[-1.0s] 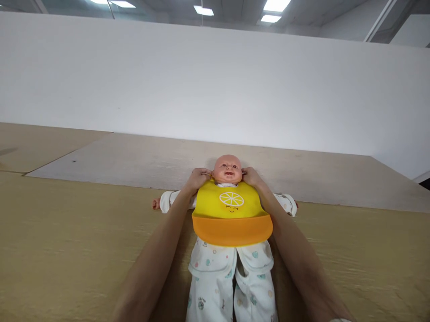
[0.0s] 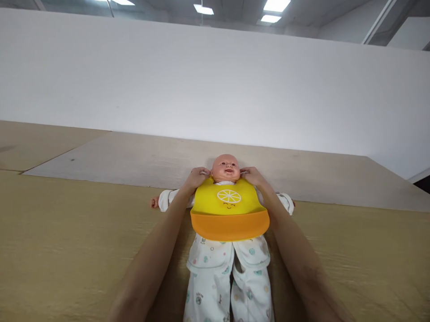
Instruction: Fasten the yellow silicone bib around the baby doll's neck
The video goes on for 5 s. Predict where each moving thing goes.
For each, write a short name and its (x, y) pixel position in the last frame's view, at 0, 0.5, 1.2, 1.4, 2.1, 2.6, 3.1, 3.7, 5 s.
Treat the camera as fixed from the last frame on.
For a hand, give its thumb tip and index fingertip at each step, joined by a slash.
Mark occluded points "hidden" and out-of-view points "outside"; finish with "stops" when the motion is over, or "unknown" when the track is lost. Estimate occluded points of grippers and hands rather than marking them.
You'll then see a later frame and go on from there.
left hand: (211, 178)/(211, 176) (198, 185)/(200, 187) (168, 216)/(166, 227) (173, 224)/(173, 230) (176, 229)/(179, 229) (176, 231)/(179, 232) (159, 219)/(161, 215) (162, 214)/(165, 212) (172, 222)/(172, 221)
right hand: (242, 177)/(236, 176) (267, 186)/(262, 192) (299, 229)/(307, 239) (289, 234)/(297, 241) (287, 238)/(293, 243) (285, 238)/(293, 244) (286, 239)/(294, 244) (286, 237)/(292, 242) (283, 240)/(289, 245)

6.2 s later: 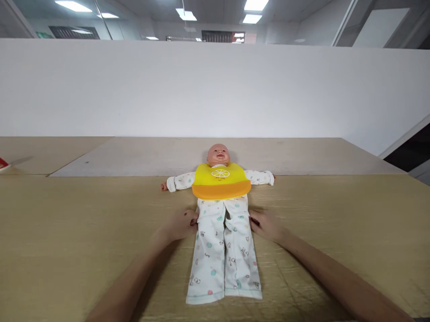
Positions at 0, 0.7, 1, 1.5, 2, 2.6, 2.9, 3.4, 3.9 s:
left hand: (194, 225)/(190, 227) (173, 200)/(168, 204) (171, 199)/(168, 201) (168, 199)/(170, 191) (172, 199)/(173, 195) (172, 199)/(173, 194) (172, 199)/(173, 195) (173, 199)/(174, 195) (172, 200)/(172, 192)
right hand: (250, 221)/(248, 224) (271, 194)/(273, 199) (276, 192)/(276, 194) (275, 193)/(274, 194) (273, 194)/(272, 195) (273, 194)/(272, 195) (273, 194)/(272, 194) (274, 193)/(271, 187) (274, 192)/(271, 189)

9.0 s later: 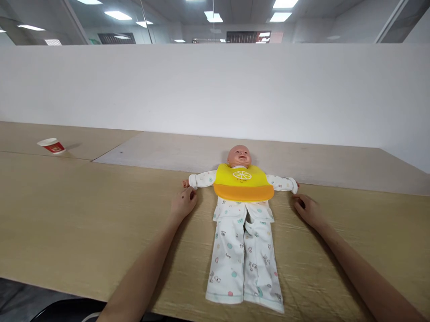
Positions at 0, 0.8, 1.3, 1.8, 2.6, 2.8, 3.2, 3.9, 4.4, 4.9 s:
right hand: (295, 202)/(292, 198) (291, 203)/(288, 200) (291, 202)/(288, 200) (290, 202)/(287, 199) stops

